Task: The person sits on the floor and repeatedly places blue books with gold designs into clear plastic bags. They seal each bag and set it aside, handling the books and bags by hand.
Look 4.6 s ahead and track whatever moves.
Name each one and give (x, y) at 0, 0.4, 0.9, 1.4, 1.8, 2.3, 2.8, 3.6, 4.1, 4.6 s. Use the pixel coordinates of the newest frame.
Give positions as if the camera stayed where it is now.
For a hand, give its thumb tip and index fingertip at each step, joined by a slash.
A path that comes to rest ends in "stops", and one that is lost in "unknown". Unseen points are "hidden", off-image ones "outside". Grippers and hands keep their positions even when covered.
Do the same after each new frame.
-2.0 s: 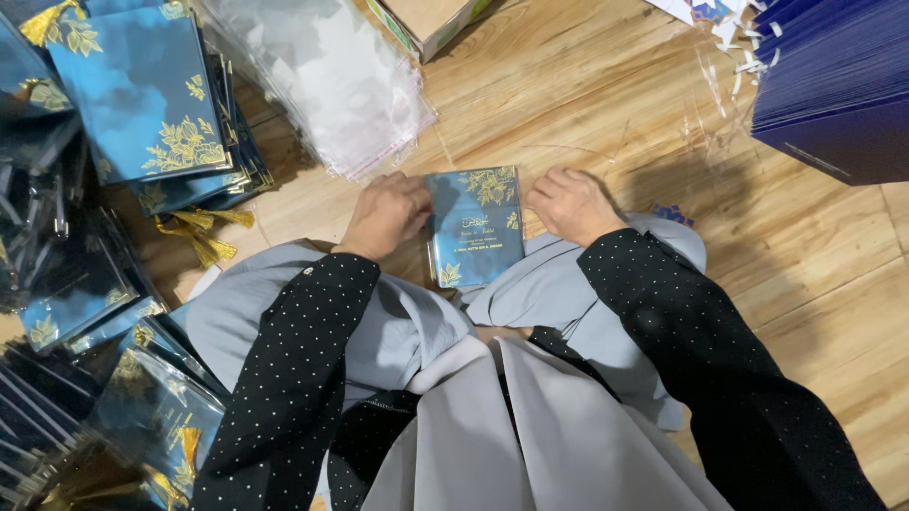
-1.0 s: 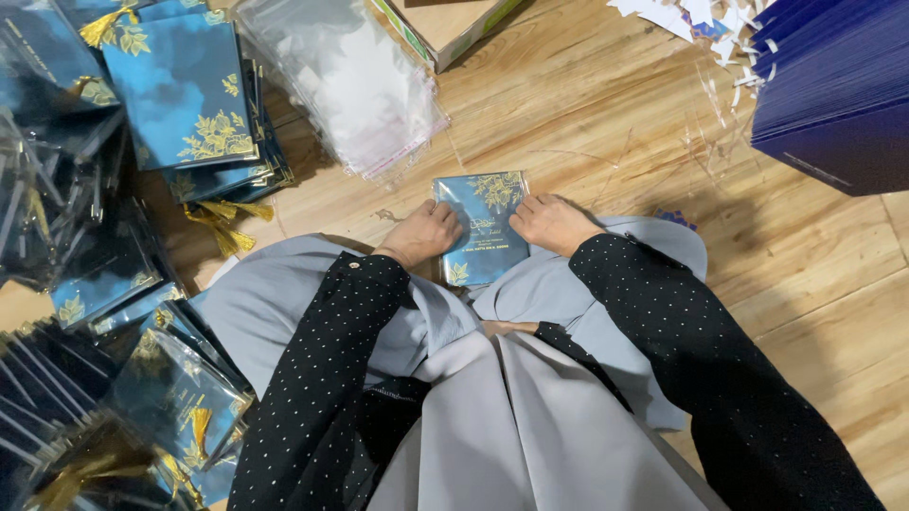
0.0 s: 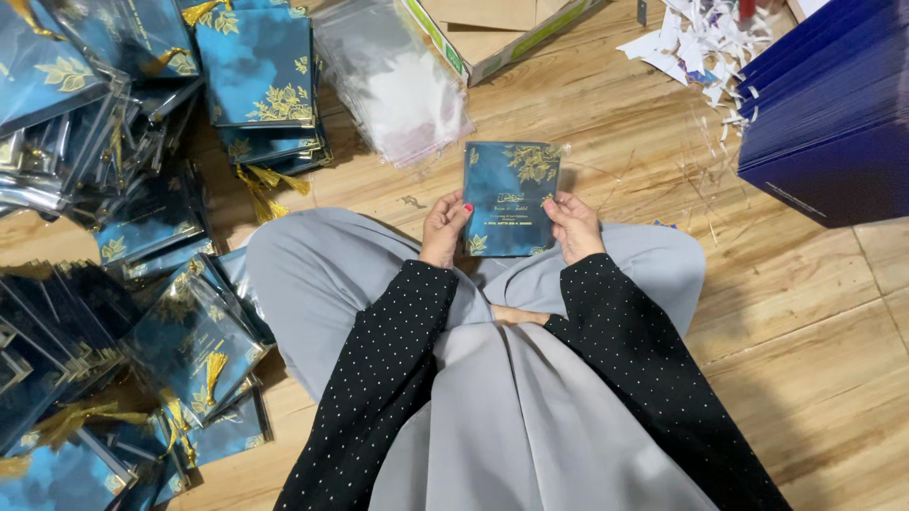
blue book in clear bag: (510, 199) (469, 192) (155, 334) stops
blue book with gold tassel: (256, 67) (256, 67) (256, 67) (262, 68) (308, 68) (506, 204) (495, 172) (494, 220) (504, 214) (514, 218)
left hand: (471, 204)/(466, 194) (426, 199)/(430, 199) (122, 334)/(49, 330) (333, 136)/(277, 66) (299, 107)/(303, 70) (475, 147)/(477, 166) (480, 208)/(466, 189) (461, 164)/(470, 147) (460, 191)/(463, 159) (478, 200)/(485, 175)
right hand: (546, 202)/(550, 197) (556, 198)/(549, 196) (553, 198)/(549, 200) (530, 221)/(528, 221) (526, 200)/(514, 205) (571, 187)/(547, 180) (550, 181)/(540, 172) (527, 187)/(528, 182) (529, 172)/(534, 169) (491, 187)/(491, 169)

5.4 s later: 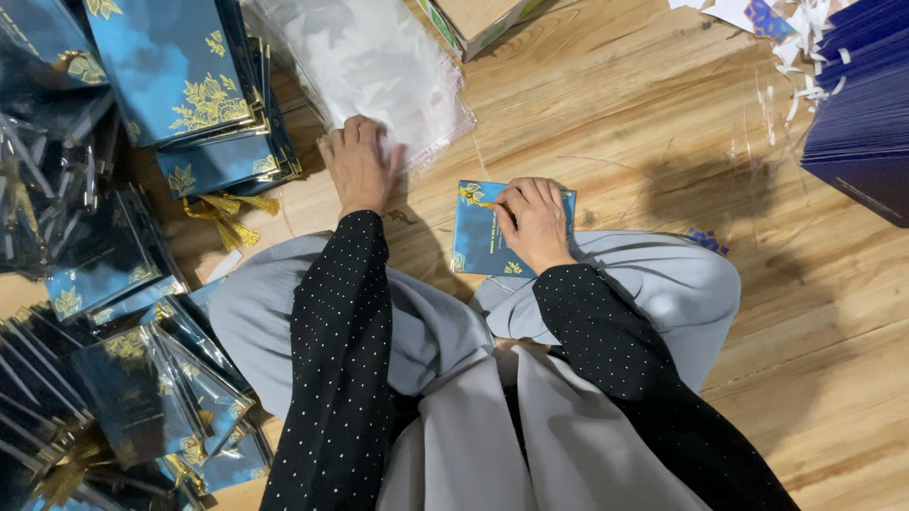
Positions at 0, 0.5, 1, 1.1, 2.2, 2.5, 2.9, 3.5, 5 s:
blue book with gold tassel: (511, 229) (513, 231) (512, 229) (512, 230) (514, 234) (514, 234) (514, 234) (514, 234) (586, 166)
clear plastic bag: (372, 68) (378, 78) (380, 79) (378, 83) (396, 149) (430, 237) (403, 252) (398, 231) (398, 204)
left hand: (399, 153)/(384, 136) (377, 126)/(375, 139) (409, 153)/(398, 156) (390, 128)/(378, 135) (432, 230)/(422, 233) (451, 243)/(445, 244) (463, 252)/(446, 248) (436, 224)/(435, 225) (457, 207)/(444, 205)
right hand: (497, 207)/(503, 205) (498, 210)/(503, 206) (501, 218)/(502, 210) (500, 219)/(501, 208) (495, 259)/(489, 253) (483, 239)/(478, 238) (470, 221)/(470, 221) (482, 198)/(483, 195) (592, 127)/(603, 121)

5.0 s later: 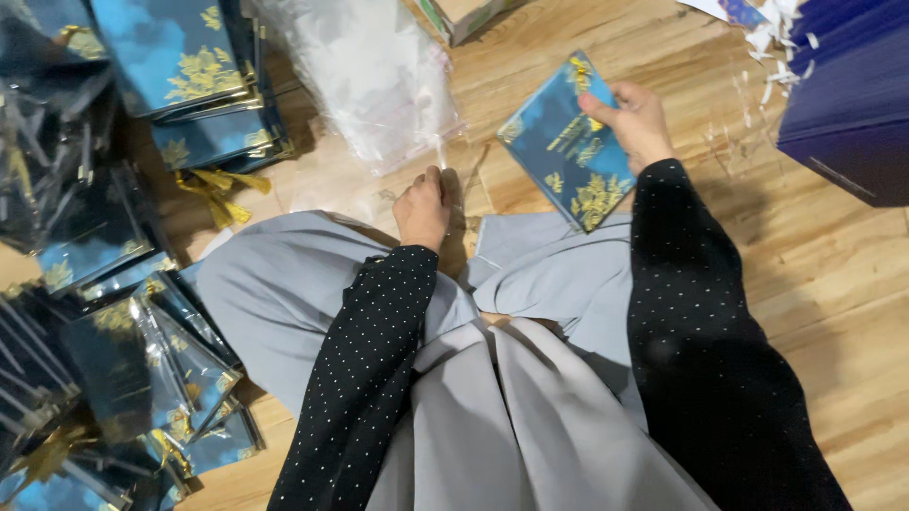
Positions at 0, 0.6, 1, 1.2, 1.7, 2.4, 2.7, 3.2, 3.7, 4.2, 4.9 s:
blue book with gold tassel: (571, 142) (529, 181) (524, 195) (521, 196) (518, 199) stops
left hand: (448, 187)/(436, 186) (454, 173)/(446, 173) (462, 171)/(454, 172) (463, 173)/(455, 174) (464, 182)/(457, 183) (447, 154)/(445, 142) (454, 163)/(450, 157) (454, 148)/(459, 153) (472, 151)/(472, 146) (463, 144)/(471, 126) (467, 153)/(480, 132)
right hand: (575, 102)/(586, 97) (516, 144)/(537, 134) (503, 166)/(523, 152) (500, 168)/(523, 152) (497, 172)/(519, 153) (497, 174)/(519, 154) (495, 171)/(517, 152) (493, 174)/(514, 152) (492, 177)/(513, 152) (495, 176)/(515, 153) (491, 181)/(509, 158)

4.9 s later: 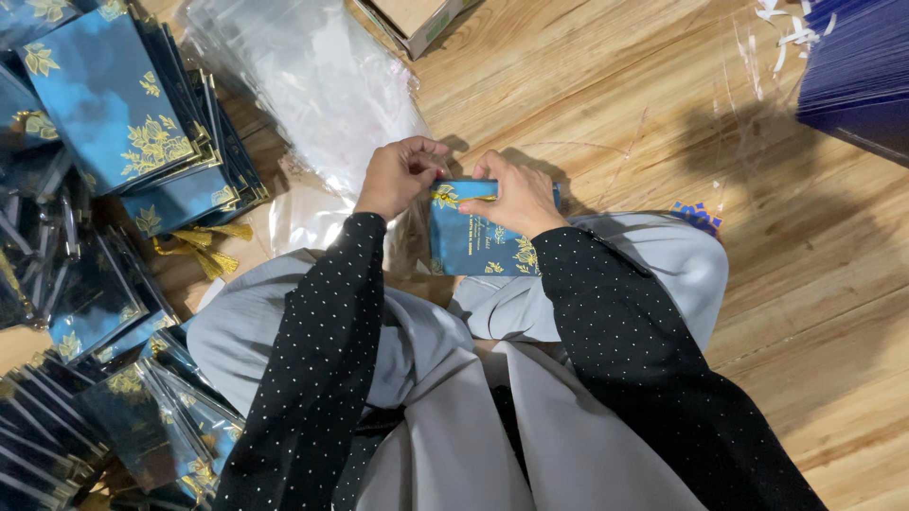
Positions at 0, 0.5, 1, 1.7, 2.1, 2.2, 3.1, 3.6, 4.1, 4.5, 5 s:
blue book with gold tassel: (491, 227) (494, 224) (498, 223) (477, 197) (482, 203) (483, 211) (479, 229) (481, 235) (484, 229) (479, 235) (467, 233)
clear plastic bag: (352, 224) (356, 219) (360, 215) (393, 123) (456, 107) (463, 110) (433, 136) (432, 138) (429, 121) (427, 130) (420, 132)
left hand: (437, 176)/(448, 152) (446, 170)/(454, 153) (458, 166)/(465, 153) (381, 176)/(387, 180) (430, 156)/(430, 144) (434, 161)/(434, 151) (435, 197)/(421, 196) (448, 205)/(409, 170) (467, 178)/(459, 176) (472, 174)/(467, 171) (401, 209)/(384, 206)
right hand: (463, 207)/(480, 178) (463, 204)/(481, 176) (467, 196)/(480, 174) (482, 162)/(498, 153) (527, 160)/(526, 149) (546, 153)/(537, 139) (509, 161)/(506, 159) (513, 167)/(510, 166) (503, 167)/(501, 167) (495, 172)/(494, 166) (504, 183)/(504, 182)

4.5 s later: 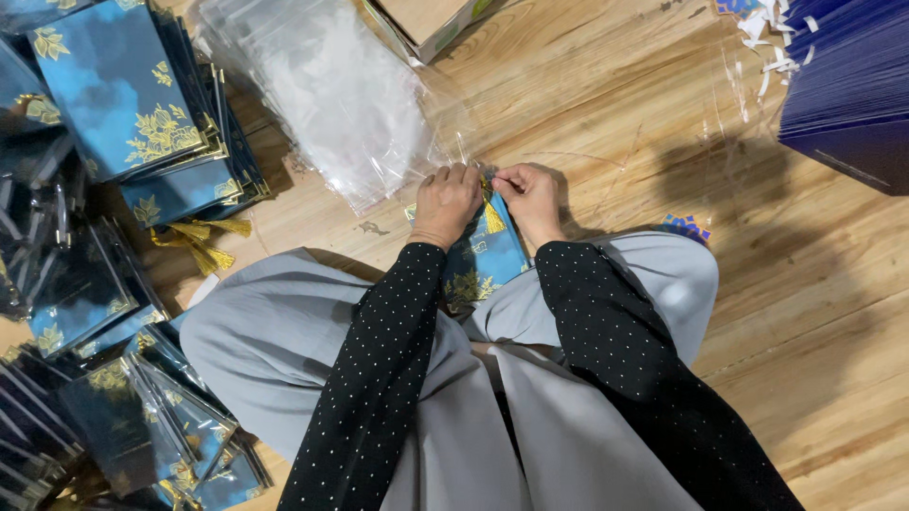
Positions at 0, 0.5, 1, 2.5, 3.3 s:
blue book with gold tassel: (479, 243) (466, 241) (471, 247) (471, 257) (474, 260)
clear plastic bag: (432, 139) (425, 141) (428, 146) (461, 230) (468, 243)
left hand: (475, 184)/(470, 180) (403, 215)/(386, 211) (422, 216)/(412, 212) (433, 244)/(424, 229) (423, 238)/(422, 229)
right hand: (496, 183)/(495, 177) (504, 194)/(504, 193) (495, 181)/(499, 172) (523, 230)/(517, 210) (524, 229)/(525, 222)

